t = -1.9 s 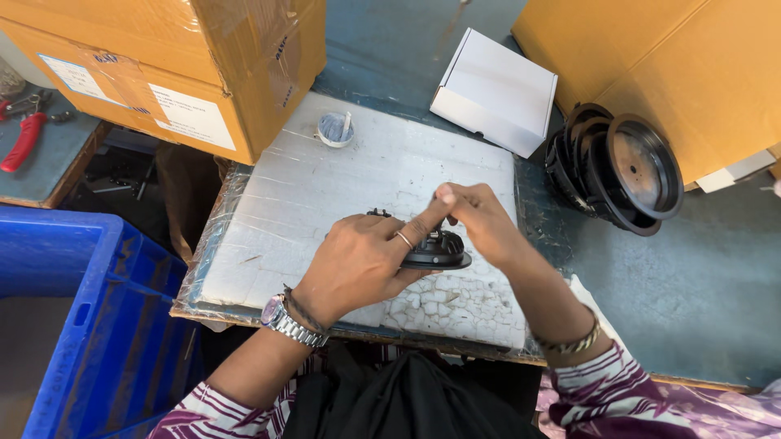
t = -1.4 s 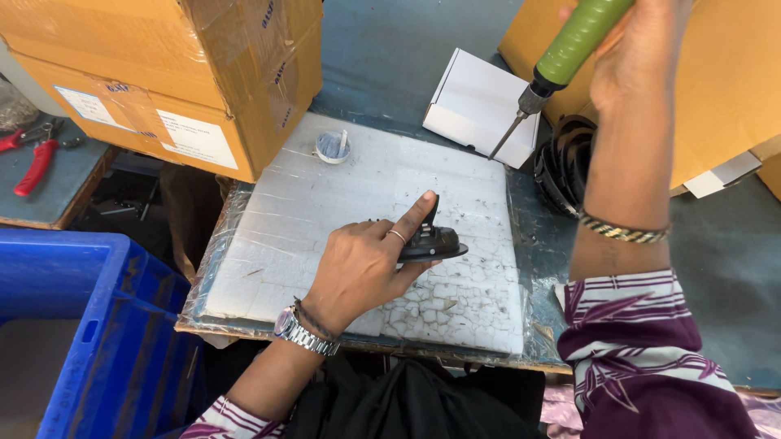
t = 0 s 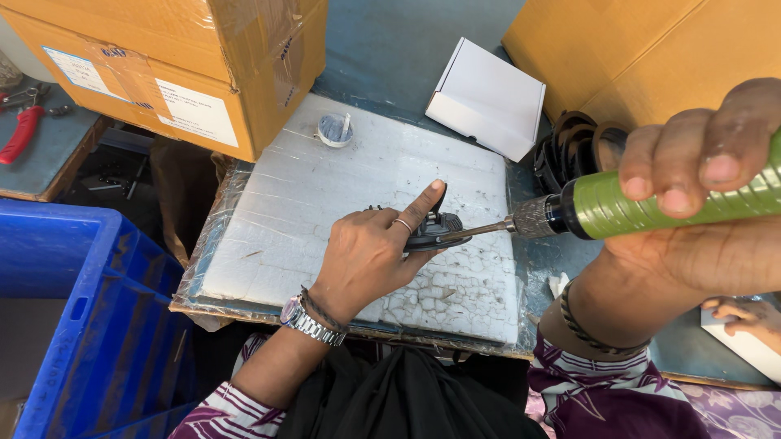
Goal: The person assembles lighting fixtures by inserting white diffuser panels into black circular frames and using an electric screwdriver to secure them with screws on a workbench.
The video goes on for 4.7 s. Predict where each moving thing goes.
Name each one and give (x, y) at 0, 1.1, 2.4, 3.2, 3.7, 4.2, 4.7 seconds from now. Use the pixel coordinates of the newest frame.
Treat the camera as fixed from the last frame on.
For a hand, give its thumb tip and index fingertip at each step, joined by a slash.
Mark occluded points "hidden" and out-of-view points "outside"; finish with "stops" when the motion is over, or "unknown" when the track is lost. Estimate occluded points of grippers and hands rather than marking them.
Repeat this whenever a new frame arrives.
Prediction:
green electric screwdriver: (635, 202) (584, 85) hidden (591, 41) stops
black circular light frame: (425, 233) (432, 223) (392, 229) (383, 232) (322, 196) (350, 199) (429, 215)
white round diffuser panel: hidden hidden hidden (393, 244) (380, 258) outside hidden
left hand: (440, 252)/(438, 180) (442, 240)/(440, 174) (403, 264)/(389, 219) (375, 264)/(360, 225) (265, 192)/(282, 178) (313, 205)/(321, 196) (311, 215)/(320, 185)
right hand: outside/(703, 193) (554, 84)/(553, 75) (454, 248)/(453, 221) (440, 254)/(465, 225) (432, 264)/(430, 247) outside (471, 175)/(467, 167)

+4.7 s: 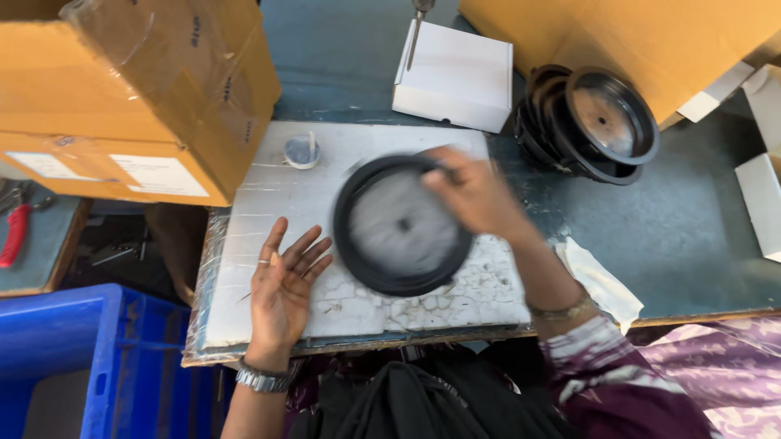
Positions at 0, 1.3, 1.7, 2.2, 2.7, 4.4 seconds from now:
green electric screwdriver: (420, 15) (420, 15) (420, 15) (420, 15) (420, 15) (530, 30)
black circular light frame: (403, 226) (611, 95) stops
black circular light frame: hidden (776, 195) (659, 224) (653, 233) (600, 202) (411, 266)
white round diffuser panel: hidden (776, 193) (659, 220) (653, 233) (592, 218) hidden
left hand: (279, 257)/(287, 223) (299, 251)/(313, 233) (298, 252)/(313, 234) (296, 256)/(309, 238) (402, 272)/(393, 218) (433, 288)/(402, 212)
right hand: (431, 179)/(428, 169) (652, 116)/(667, 108) (637, 192)/(656, 174) (646, 202)/(682, 192) (620, 208)/(663, 206) outside

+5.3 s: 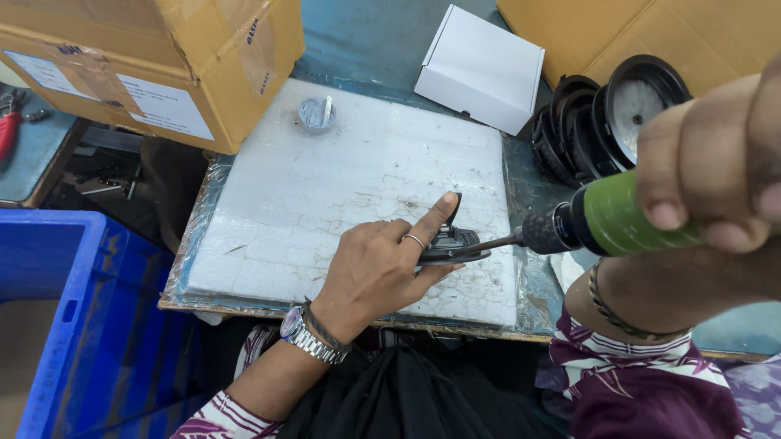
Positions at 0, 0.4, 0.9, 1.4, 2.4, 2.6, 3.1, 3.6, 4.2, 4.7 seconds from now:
green electric screwdriver: (635, 213) (613, 217) (620, 92) (501, 27) (501, 27) (501, 27) (501, 27) (501, 27) outside (611, 37)
black circular light frame: (442, 246) (444, 245) (446, 242) (442, 250) (376, 210) (407, 183) (393, 236) (400, 253) (405, 243) (409, 239)
white round diffuser panel: hidden hidden hidden hidden (382, 222) (407, 198) hidden hidden hidden hidden
left hand: (456, 272)/(450, 192) (456, 268)/(451, 189) (459, 265)/(448, 186) (460, 273)/(465, 191) (345, 233)/(329, 200) (367, 221)/(304, 148) (400, 256)/(377, 177) (414, 275)/(402, 193) (426, 269)/(410, 184) (425, 262)/(413, 181)
right hand: (755, 227)/(775, 213) (758, 219)/(741, 229) (680, 4)/(643, 4) (475, 250)/(456, 244) (456, 216)/(448, 191) (447, 214)/(441, 189) (396, 283)/(400, 215) (412, 192)/(419, 227) outside outside

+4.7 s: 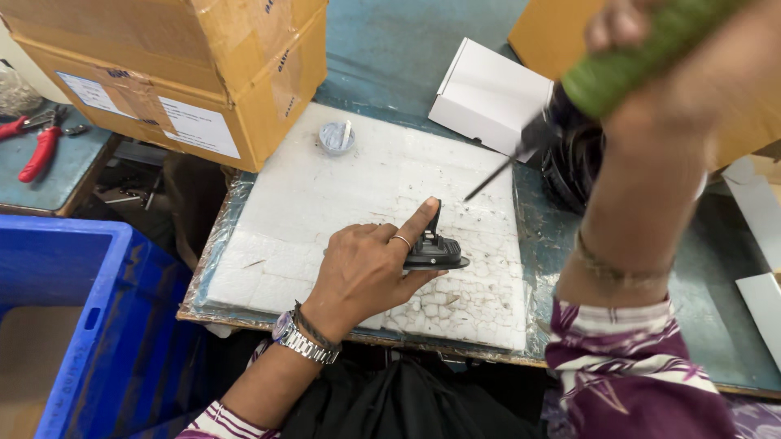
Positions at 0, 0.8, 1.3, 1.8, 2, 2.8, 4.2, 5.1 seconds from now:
green electric screwdriver: (616, 76) (595, 232) (583, 235) (580, 244) (616, 204) (529, 61) stops
black circular light frame: (425, 252) (426, 252) (428, 251) (425, 251) (427, 251) (428, 249) (380, 238) (385, 245)
left hand: (439, 275)/(430, 197) (440, 276)/(434, 198) (441, 274)/(434, 196) (439, 274)/(434, 195) (441, 274)/(435, 195) (439, 270)/(437, 197) (374, 263)/(358, 230) (380, 274)/(364, 243)
right hand: outside (689, 235)/(694, 240) (707, 274)/(703, 263) (700, 245)/(689, 253) outside/(717, 166) (511, 143)/(509, 177) (438, 265)/(445, 229) (438, 268)/(453, 236)

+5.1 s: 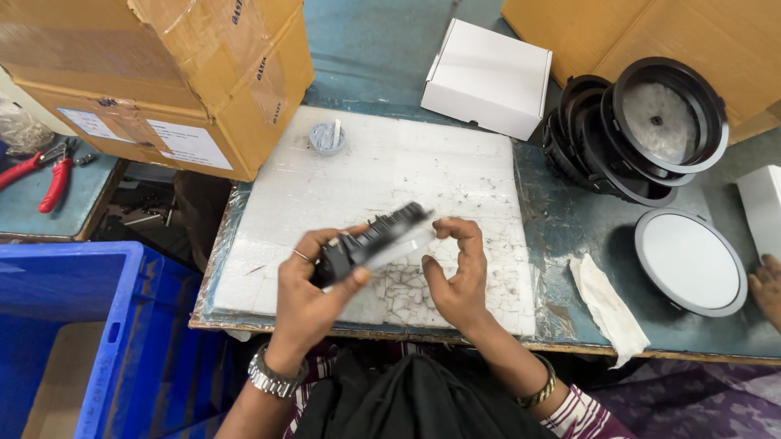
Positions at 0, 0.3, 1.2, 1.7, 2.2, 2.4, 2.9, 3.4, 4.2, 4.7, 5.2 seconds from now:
green electric screwdriver: (481, 41) (481, 41) (481, 41) (481, 41) (481, 41) (481, 41) (481, 41) (481, 41) (481, 41) (481, 41) (547, 79)
black circular light frame: (372, 241) (312, 208) (363, 240) hidden (665, 81) (667, 73) (660, 81) stops
white round diffuser panel: (400, 248) (383, 271) hidden hidden hidden hidden hidden hidden hidden hidden hidden
black circular light fixture with white diffuser: (689, 262) (689, 262) (689, 262) (689, 262) (689, 262) (689, 262) (689, 262) (697, 254) (410, 239) (413, 243) (405, 238)
left hand: (365, 271)/(350, 242) (254, 214)/(271, 201) (312, 234)/(300, 202) (332, 238)/(340, 223) (339, 240)/(344, 229) (342, 242)/(346, 230) (353, 245)/(354, 233) (357, 248)/(358, 236) (420, 253)/(407, 179) (437, 271)/(423, 182) (435, 262)/(409, 178)
right hand: (429, 260)/(440, 226) (438, 260)/(439, 250) (383, 197)/(370, 164) (745, 136)/(732, 106) (711, 112)/(718, 103) (694, 117)/(694, 103) (713, 173)/(740, 171) (746, 251)/(776, 254) (410, 247)/(425, 217) (430, 186)/(444, 222) unknown

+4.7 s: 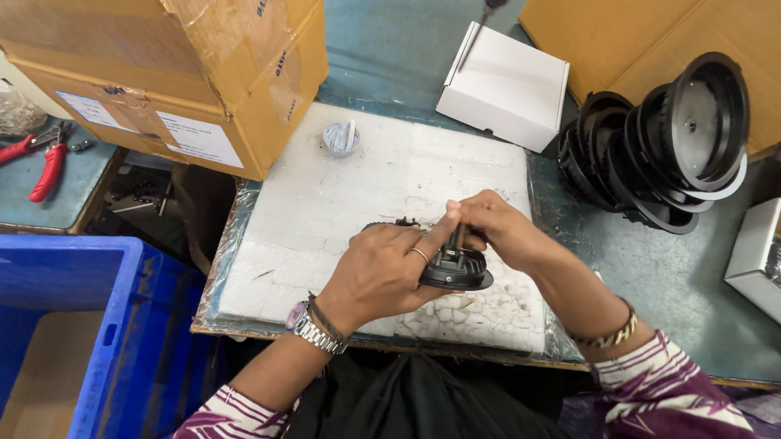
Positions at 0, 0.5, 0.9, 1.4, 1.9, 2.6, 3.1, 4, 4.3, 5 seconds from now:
green electric screwdriver: (483, 18) (572, 87) (667, 161) (642, 233) (614, 272) (637, 87) (600, 24) (600, 24) (600, 24) (591, 19)
black circular light fixture with white diffuser: (442, 265) (440, 258) (450, 248) (455, 249) (455, 255) (456, 247) (434, 252) (414, 222) (428, 266) (417, 238)
left hand: (457, 291)/(453, 202) (456, 281)/(438, 196) (462, 271)/(451, 191) (469, 272)/(458, 191) (471, 278)/(466, 194) (466, 268)/(460, 193) (443, 273)/(424, 205) (402, 248)/(393, 201) (442, 290)/(442, 201) (424, 259)/(392, 181)

